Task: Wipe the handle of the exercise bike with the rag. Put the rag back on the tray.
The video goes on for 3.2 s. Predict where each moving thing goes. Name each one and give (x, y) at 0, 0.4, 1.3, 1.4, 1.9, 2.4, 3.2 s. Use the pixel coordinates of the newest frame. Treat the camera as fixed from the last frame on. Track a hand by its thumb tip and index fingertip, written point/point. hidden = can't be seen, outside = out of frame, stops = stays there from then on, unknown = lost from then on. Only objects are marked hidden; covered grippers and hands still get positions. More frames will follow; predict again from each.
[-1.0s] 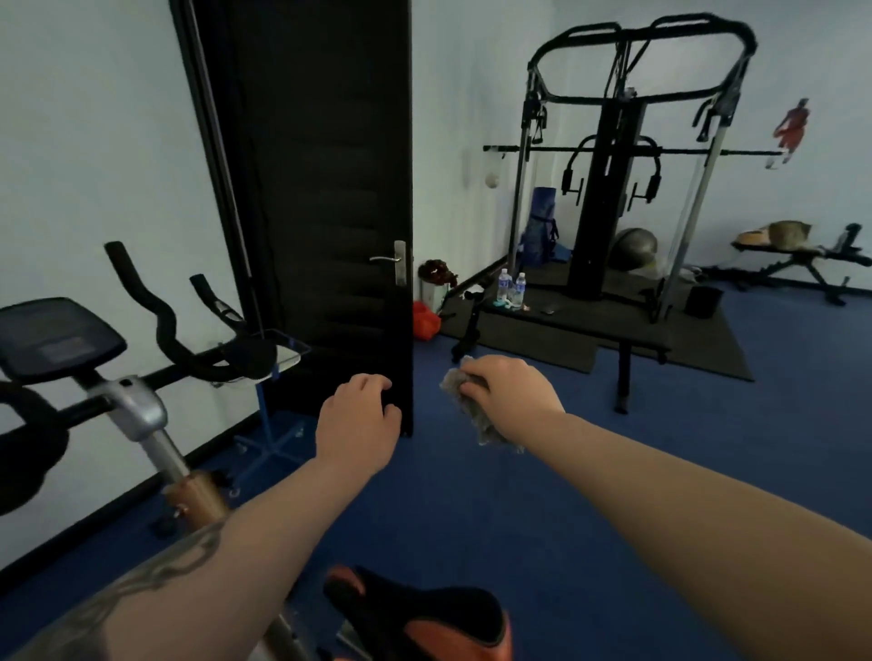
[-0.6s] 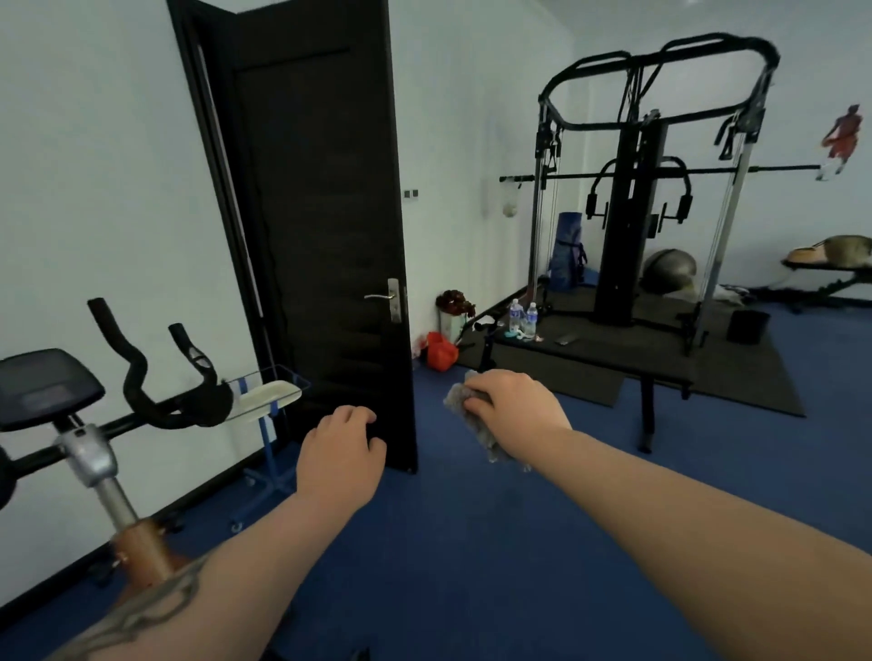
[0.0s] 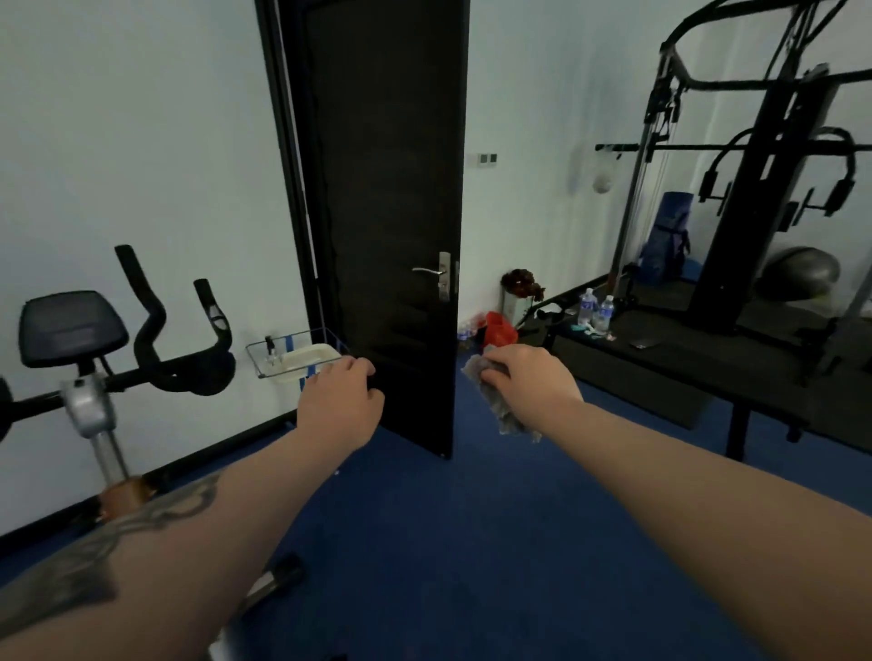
gray rag: (493, 397) (484, 345) (394, 284) (386, 284) (351, 282) (321, 307) (309, 357)
left hand: (373, 383)/(371, 366) (394, 351)/(385, 339) (333, 286)/(325, 278) (331, 285)/(323, 279) (308, 286)/(302, 283) (295, 319)/(289, 318) (289, 357)/(287, 358)
right hand: (488, 365)/(488, 375) (479, 322)/(479, 331) (387, 269)/(387, 275) (378, 268)/(377, 275) (347, 273)/(347, 278) (317, 301)/(319, 306) (308, 352)/(311, 355)

